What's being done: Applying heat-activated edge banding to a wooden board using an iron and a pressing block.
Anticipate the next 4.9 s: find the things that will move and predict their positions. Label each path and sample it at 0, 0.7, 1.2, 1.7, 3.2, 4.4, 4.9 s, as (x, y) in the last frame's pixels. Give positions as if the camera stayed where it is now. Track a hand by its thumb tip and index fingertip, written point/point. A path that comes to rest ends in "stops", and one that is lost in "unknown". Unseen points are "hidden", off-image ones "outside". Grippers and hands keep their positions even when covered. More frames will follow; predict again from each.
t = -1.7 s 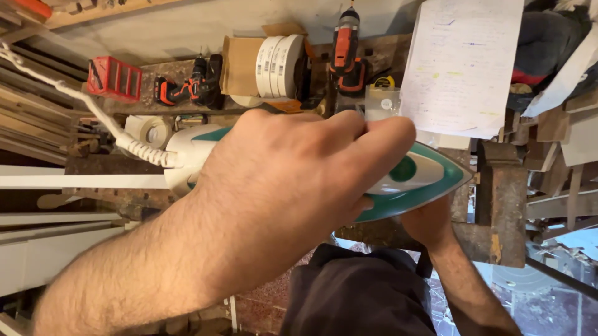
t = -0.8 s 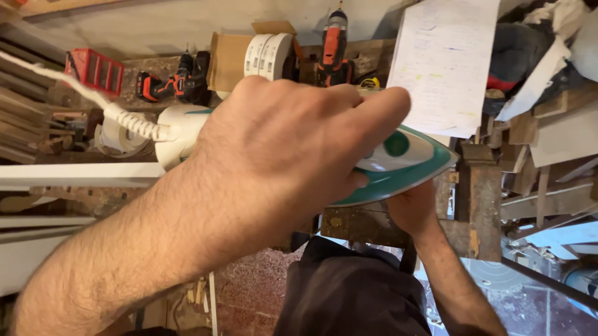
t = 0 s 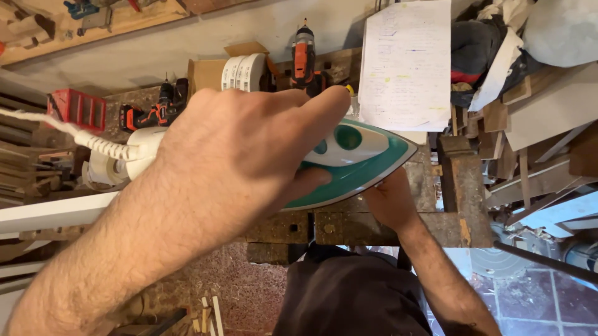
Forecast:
white and teal clothes iron: (271, 163) (274, 165) (276, 166) (275, 164) (258, 164) (172, 163) (149, 166)
left hand: (329, 167)/(326, 117) (330, 173)/(328, 115) (332, 172)/(326, 123) (330, 174)/(329, 109) (318, 182)/(314, 122) (225, 163)/(230, 140) (201, 169)/(202, 148)
right hand: (351, 170)/(344, 150) (352, 171)/(345, 151) (351, 170)/(344, 152) (352, 170)/(345, 150) (358, 172)/(343, 160) (331, 177)/(341, 154) (330, 181)/(343, 164)

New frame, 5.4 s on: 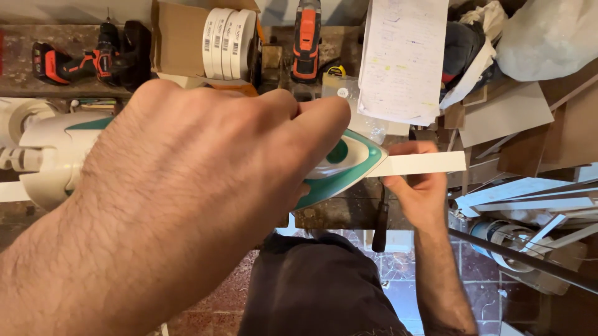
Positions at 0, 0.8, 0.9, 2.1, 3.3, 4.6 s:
white and teal clothes iron: (210, 161) (116, 172) (93, 173) outside outside outside
left hand: (283, 156)/(290, 139) (214, 173)/(224, 155) (200, 172)/(207, 149) (9, 183)/(50, 164) outside outside
right hand: (386, 174)/(400, 153) (389, 185)/(409, 156) (376, 188)/(393, 143) (315, 197)/(327, 163) (248, 201)/(255, 176) (181, 208)/(185, 185)

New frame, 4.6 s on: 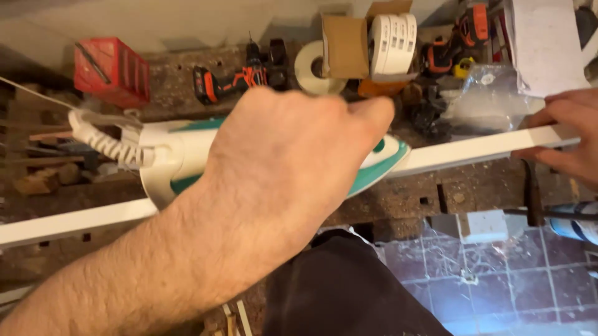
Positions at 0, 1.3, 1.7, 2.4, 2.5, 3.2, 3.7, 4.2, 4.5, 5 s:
white and teal clothes iron: (271, 159) (96, 189) (23, 199) outside outside outside outside outside outside outside
left hand: (312, 156)/(343, 143) (151, 185)/(165, 163) (84, 201)/(96, 177) outside outside outside outside outside outside outside
right hand: (523, 152)/(535, 127) (386, 179)/(383, 149) (338, 190)/(332, 157) (267, 198)/(263, 169) (262, 202)/(253, 173) (168, 216)/(162, 192) (103, 228)/(103, 205) (77, 234)/(66, 209) (44, 237)/(38, 213) outside

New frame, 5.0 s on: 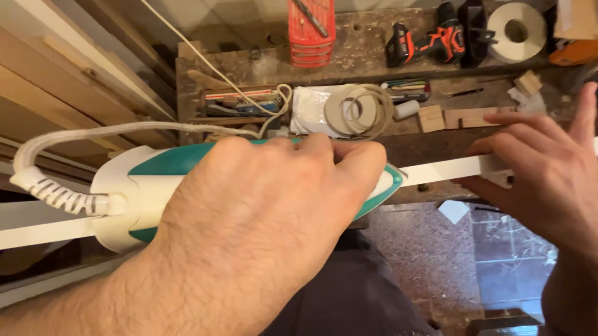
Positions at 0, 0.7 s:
white and teal clothes iron: (245, 191) (119, 210)
left hand: (321, 195)/(335, 176) (177, 212)/(200, 191)
right hand: (460, 176)/(478, 153) (393, 185)/(416, 162)

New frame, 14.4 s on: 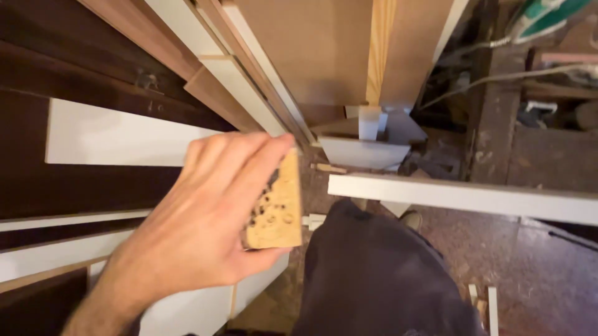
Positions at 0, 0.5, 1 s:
wooden block with drilled holes: (273, 201) (346, 184) (466, 219)
left hand: (295, 248)/(290, 144) (349, 232)/(374, 131) (435, 256)/(521, 152)

